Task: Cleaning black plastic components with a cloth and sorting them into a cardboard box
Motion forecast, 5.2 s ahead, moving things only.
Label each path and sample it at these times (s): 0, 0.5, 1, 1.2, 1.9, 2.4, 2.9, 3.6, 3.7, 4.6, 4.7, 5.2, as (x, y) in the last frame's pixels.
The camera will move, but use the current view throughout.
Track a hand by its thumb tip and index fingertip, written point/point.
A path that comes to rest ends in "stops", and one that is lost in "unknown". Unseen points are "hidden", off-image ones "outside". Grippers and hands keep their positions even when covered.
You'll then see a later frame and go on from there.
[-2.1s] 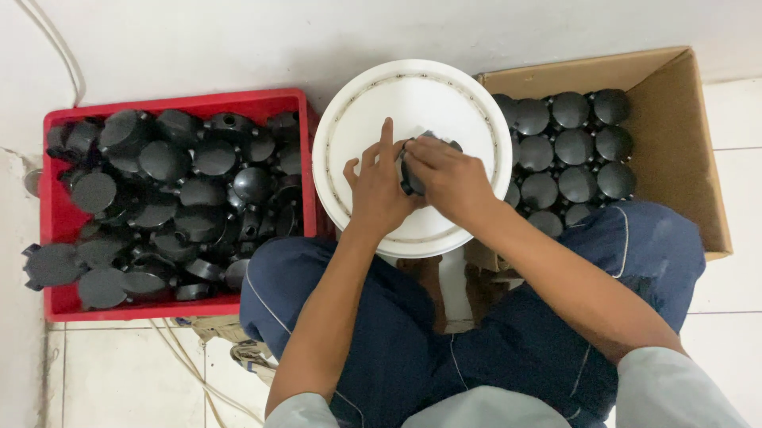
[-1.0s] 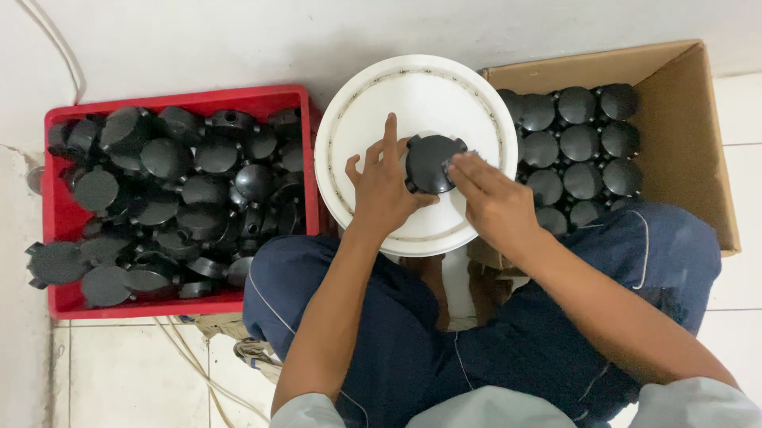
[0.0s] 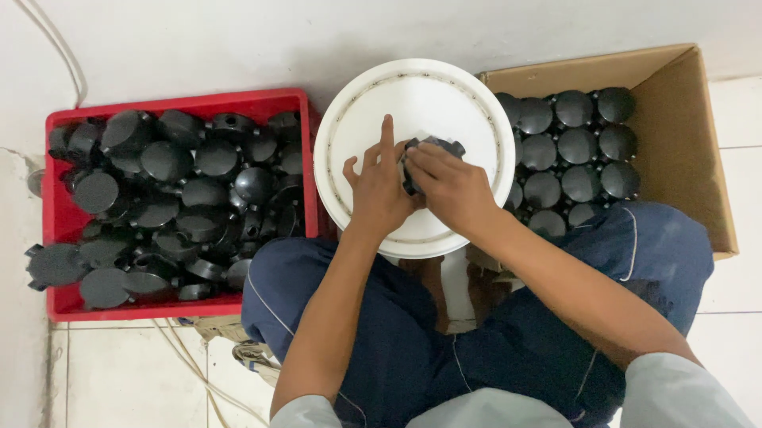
small blue patterned cloth: (408, 152) (427, 144) (449, 174) (433, 151) hidden hidden (446, 183) (436, 195) (454, 179) (488, 161) (480, 169) (475, 154)
left hand: (425, 198)/(386, 122) (431, 207)/(387, 121) (429, 206)/(384, 122) (430, 207)/(386, 123) (427, 203)/(387, 120) (428, 207)/(390, 122) (428, 206)/(388, 124) (426, 202)/(407, 126) (434, 207)/(412, 132) (430, 198)/(422, 157) (433, 198)/(424, 160) (435, 198)/(429, 167)
right hand: (423, 169)/(410, 165) (443, 157)/(429, 148) (456, 194)/(440, 185) (445, 167)/(429, 158) (427, 160)/(414, 155) (454, 165)/(440, 156) (455, 199)/(438, 196) (455, 200)/(435, 201) (476, 182)/(452, 175) (482, 150)/(481, 144) (476, 158)/(475, 155) (465, 146)/(478, 151)

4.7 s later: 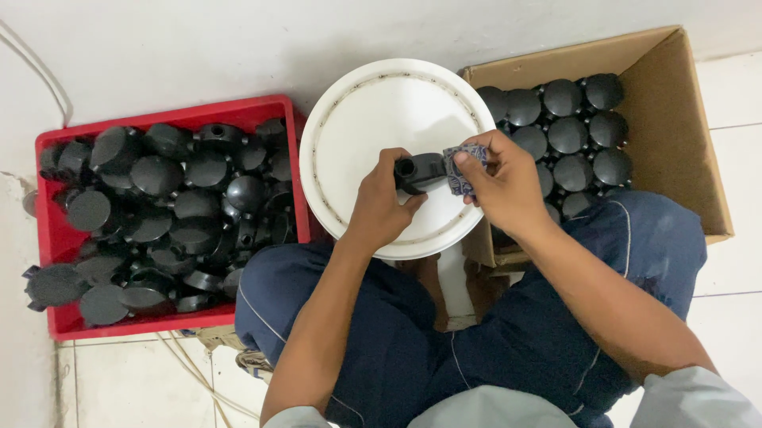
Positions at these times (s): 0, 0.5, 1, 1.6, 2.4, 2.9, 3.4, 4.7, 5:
small blue patterned cloth: (464, 168) (458, 153) (463, 151) (454, 182) (456, 150) (480, 153) hidden (473, 145) (443, 150)
left hand: (420, 199)/(408, 160) (422, 198)/(414, 167) (424, 199)/(415, 166) (424, 200)/(413, 166) (427, 199)/(421, 160) (433, 190)/(416, 159) (438, 192)/(425, 162) (428, 180)/(412, 148) (431, 186)/(424, 148)
right hand: (460, 156)/(459, 153) (447, 145)/(462, 150) (449, 142)/(461, 150) (443, 174)/(454, 167) (442, 144)/(458, 146) (473, 140)/(482, 140) (443, 177)/(424, 167) (494, 155)/(475, 139) (459, 164)/(442, 150)

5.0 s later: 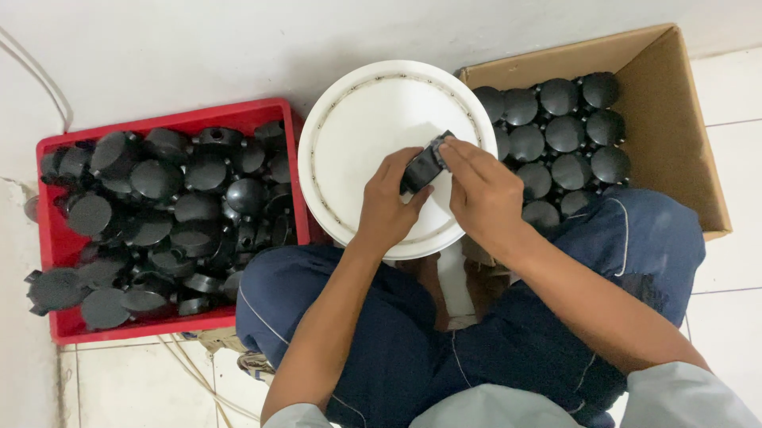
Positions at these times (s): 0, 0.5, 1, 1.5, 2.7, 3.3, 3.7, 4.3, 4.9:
small blue patterned cloth: (441, 150) (426, 158) (422, 156) (443, 139) (447, 170) (453, 181) (445, 183) (460, 167) (444, 176)
left hand: (429, 185)/(422, 148) (426, 186)/(422, 150) (428, 186)/(423, 150) (436, 178)/(423, 146) (428, 181)/(422, 143) (423, 177)/(421, 147) stops
right hand: (456, 163)/(439, 149) (445, 169)/(426, 165) (437, 176)/(418, 168) (462, 151)/(443, 139) (457, 175)/(438, 168) (445, 188)/(443, 177) (453, 187)/(438, 173) (458, 169)/(446, 163) (448, 178)/(434, 166)

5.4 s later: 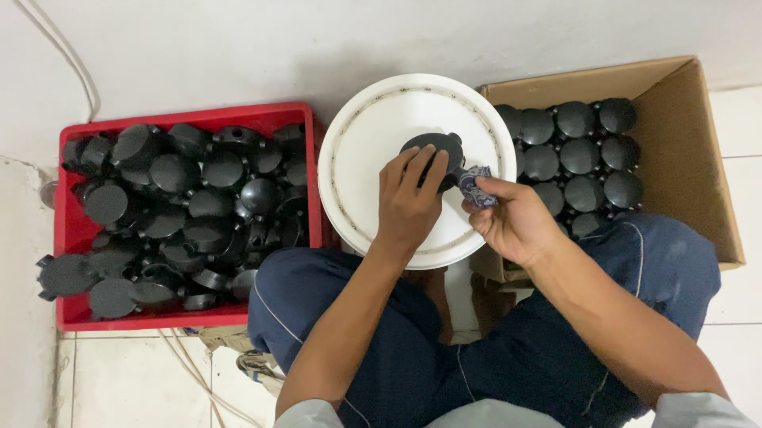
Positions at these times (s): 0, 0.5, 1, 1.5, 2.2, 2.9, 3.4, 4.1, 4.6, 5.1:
round black plastic component: (433, 160) (439, 175) (440, 175) (431, 170) (443, 179) (446, 174) (444, 176) (447, 178) (437, 158) (433, 163)
small blue patterned cloth: (477, 187) (490, 171) (457, 199) (474, 198) (450, 160) (432, 181) (434, 164) (444, 190) (477, 153) (448, 170)
left hand: (440, 169)/(444, 153) (455, 183)/(428, 145) (445, 172)/(437, 156) (438, 169)/(439, 154) (460, 218)/(420, 140) (450, 205)/(412, 140) (452, 204)/(418, 143) (445, 204)/(425, 141) (413, 158)/(428, 142) (406, 165)/(406, 146)
right hand: (479, 178)/(469, 180) (490, 168)/(473, 169) (468, 200)/(454, 188) (476, 186)/(466, 190) (469, 161)/(454, 153) (444, 196)/(430, 189) (442, 190)/(429, 183) (456, 214)/(441, 211) (498, 163)/(482, 149) (461, 185)/(444, 176)

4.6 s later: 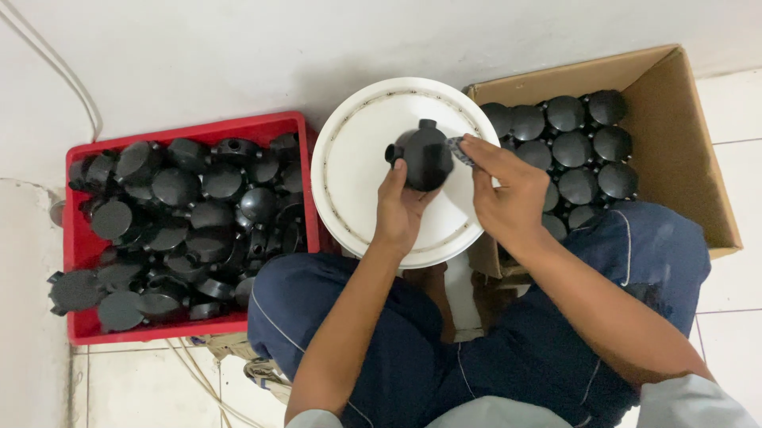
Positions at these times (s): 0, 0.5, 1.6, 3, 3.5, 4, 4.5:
round black plastic component: (423, 158) (419, 163) (396, 152) (524, 204) (510, 197) stops
small blue patterned cloth: (462, 151) (436, 170) (431, 190) stops
left hand: (399, 159)/(413, 143) (392, 167)/(393, 148) (363, 163)/(357, 144) (528, 211)/(498, 215) (527, 197)/(486, 203) (524, 195)/(502, 209) (519, 206)/(516, 211)
right hand: (479, 159)/(461, 147) (445, 182)/(428, 175) (435, 193)/(436, 165) (544, 202)/(540, 193) (527, 198)/(528, 193) stops

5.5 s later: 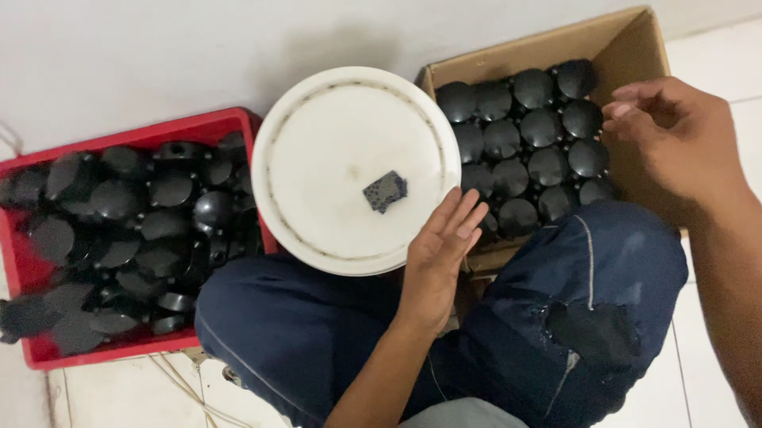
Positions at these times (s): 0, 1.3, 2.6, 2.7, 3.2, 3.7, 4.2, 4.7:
round black plastic component: (244, 178) (201, 198) (229, 186) (233, 185) (226, 190) (185, 197) (238, 159) (325, 178)
left hand: (461, 227)/(458, 190) (195, 224)/(202, 222) (229, 194)/(241, 192) (237, 195)/(240, 192) (230, 203)/(229, 194) (183, 209)/(179, 199) (236, 154)/(231, 134) (307, 171)/(309, 158)
right hand: (619, 109)/(617, 96) (216, 192)/(216, 187) (236, 169)/(243, 162) (252, 173)/(244, 159) (241, 181)/(235, 153) (212, 171)/(217, 164) (278, 144)/(267, 140) (379, 189)/(363, 165)

